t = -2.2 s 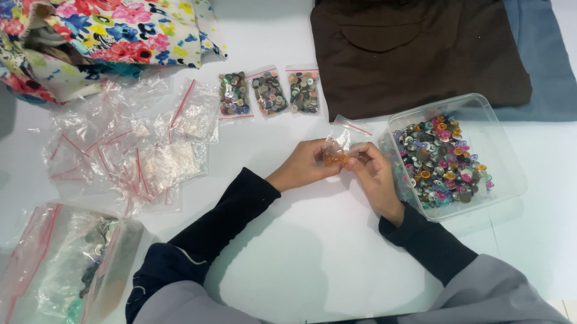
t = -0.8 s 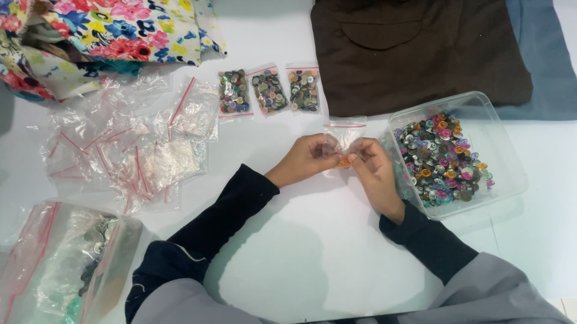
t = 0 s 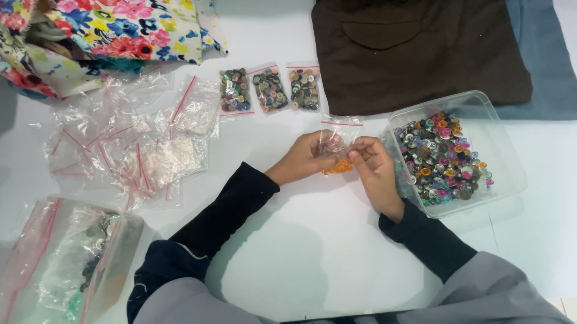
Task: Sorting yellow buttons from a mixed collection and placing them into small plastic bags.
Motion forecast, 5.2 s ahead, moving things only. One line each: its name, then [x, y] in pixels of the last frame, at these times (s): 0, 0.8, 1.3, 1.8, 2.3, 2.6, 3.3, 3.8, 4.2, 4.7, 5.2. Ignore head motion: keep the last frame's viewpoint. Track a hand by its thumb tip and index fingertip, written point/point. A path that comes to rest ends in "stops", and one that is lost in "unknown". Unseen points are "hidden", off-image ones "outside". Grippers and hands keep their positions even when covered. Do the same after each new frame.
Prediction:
small zip bag of yellow buttons: [340, 148] [293, 200] [202, 224] [37, 245] outside outside [50, 301] [63, 288] [69, 286] [64, 290] [59, 294]
left hand: [340, 160]/[340, 151] [278, 196]/[277, 184] [160, 244]/[160, 240] outside outside outside outside outside outside outside [38, 272]/[18, 270]
right hand: [352, 151]/[353, 142] [309, 184]/[306, 185] [202, 203]/[201, 209] outside outside outside [13, 302]/outside [36, 305]/[21, 297] [28, 310]/[29, 300] [20, 307]/outside [51, 238]/[48, 227]

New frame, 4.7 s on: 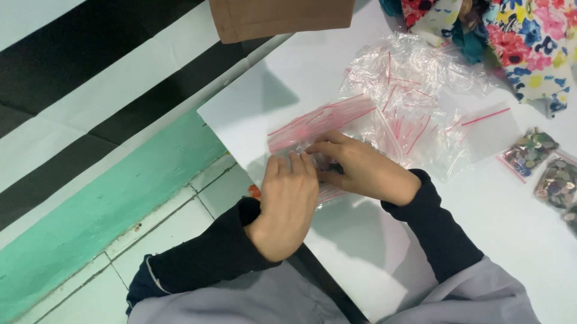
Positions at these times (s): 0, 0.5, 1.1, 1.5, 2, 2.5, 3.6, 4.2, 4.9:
left hand: [293, 186]/[300, 161] [373, 182]/[375, 173] [443, 234]/[446, 226] [518, 274]/[527, 269] outside outside outside outside outside
right hand: [317, 177]/[305, 152] [388, 164]/[391, 156] [454, 236]/[452, 230] [542, 293]/[545, 287] outside outside outside outside outside

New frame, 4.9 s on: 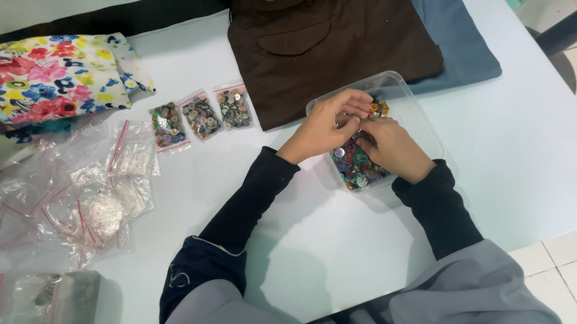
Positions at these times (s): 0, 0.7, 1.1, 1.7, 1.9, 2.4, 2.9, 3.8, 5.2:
round bronze button: hidden hidden hidden hidden hidden hidden [275, 190] [271, 169] hidden
left hand: [357, 120]/[370, 99] [341, 138]/[351, 126] [353, 118]/[353, 112] [361, 120]/[359, 115] [360, 120]/[361, 114] [341, 124]/[343, 112] [253, 166]/[251, 162] [252, 176]/[251, 168] [286, 158]/[286, 144]
right hand: [354, 140]/[353, 132] [382, 118]/[373, 101] [365, 136]/[350, 125] [370, 135]/[371, 131] [368, 136]/[372, 132] [344, 143]/[347, 138] [274, 197]/[273, 191] [270, 180]/[271, 172] [291, 203]/[284, 200]

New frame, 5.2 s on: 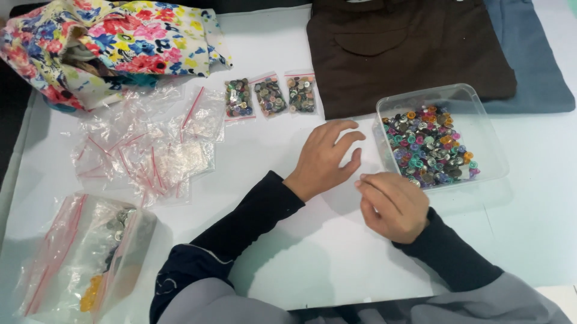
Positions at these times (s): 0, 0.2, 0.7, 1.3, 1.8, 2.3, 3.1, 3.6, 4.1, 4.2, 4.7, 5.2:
round bronze button: hidden hidden hidden hidden hidden hidden hidden [413, 111] [304, 142] [291, 154] [284, 158] [283, 160]
round bronze button: hidden hidden hidden hidden hidden hidden hidden hidden [328, 207] [318, 200] [301, 155] [302, 154]
left hand: [357, 149]/[364, 136] [394, 145]/[398, 131] [401, 145]/[400, 137] [401, 137]/[404, 135] [406, 129]/[411, 127] [416, 134]/[414, 132] [420, 128]/[425, 120] [419, 115]/[421, 106] [309, 146]/[306, 140] [294, 159]/[293, 153] [281, 165]/[283, 159] [281, 165]/[281, 160]
right hand: [360, 189]/[356, 185] [420, 136]/[414, 129] [413, 152]/[412, 134] [431, 139]/[422, 136] [422, 143]/[418, 138] [428, 131]/[429, 129] [421, 149]/[417, 144] [437, 125]/[456, 99] [334, 211]/[332, 208] [323, 208]/[319, 204] [303, 161]/[301, 161] [302, 160]/[301, 159]

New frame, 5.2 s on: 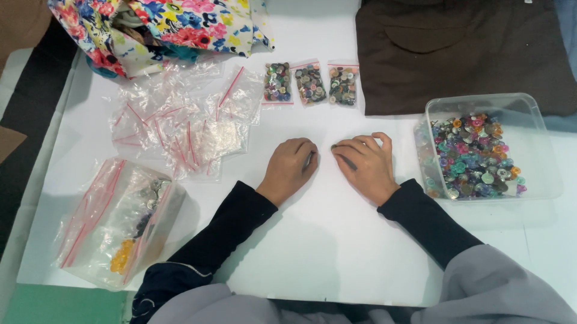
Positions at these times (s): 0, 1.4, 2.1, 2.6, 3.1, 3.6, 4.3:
left hand: [314, 156]/[315, 151] [454, 162]/[456, 145] [449, 152]/[446, 153] [447, 144]/[448, 144] [448, 143]/[447, 147] [457, 153]/[454, 152] [508, 148]/[518, 132]
right hand: [337, 154]/[336, 152] [475, 145]/[470, 130] [456, 164]/[464, 157] [484, 156]/[485, 147] [478, 160]/[479, 151] [471, 168]/[469, 161] [500, 147]/[508, 135]

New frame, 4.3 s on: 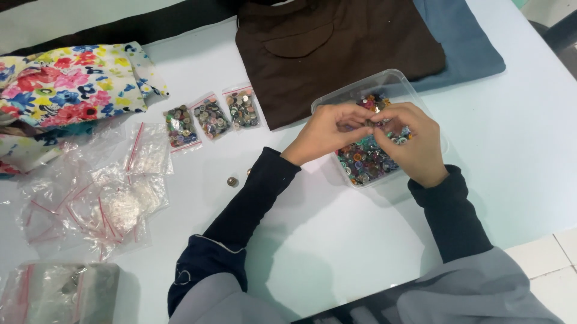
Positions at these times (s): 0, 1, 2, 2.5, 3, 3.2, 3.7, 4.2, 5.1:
round bronze button: [370, 123] [270, 185] [270, 176] hidden hidden hidden hidden hidden hidden
round bronze button: [378, 124] [294, 185] [293, 166] [295, 165] [295, 165] hidden hidden hidden hidden
left hand: [373, 131]/[378, 114] [269, 196]/[270, 192] [271, 189]/[271, 180] [277, 186]/[276, 174] [370, 161]/[370, 140] [364, 173]/[353, 162] [358, 148]/[353, 153] [362, 112]/[366, 99] [372, 123]/[374, 102]
right hand: [375, 129]/[373, 118] [295, 194]/[289, 191] [291, 182]/[287, 173] [291, 191]/[286, 184] [402, 122]/[385, 120] [398, 136]/[392, 128] [376, 156]/[366, 137] [384, 119]/[374, 101] [387, 126]/[377, 104]

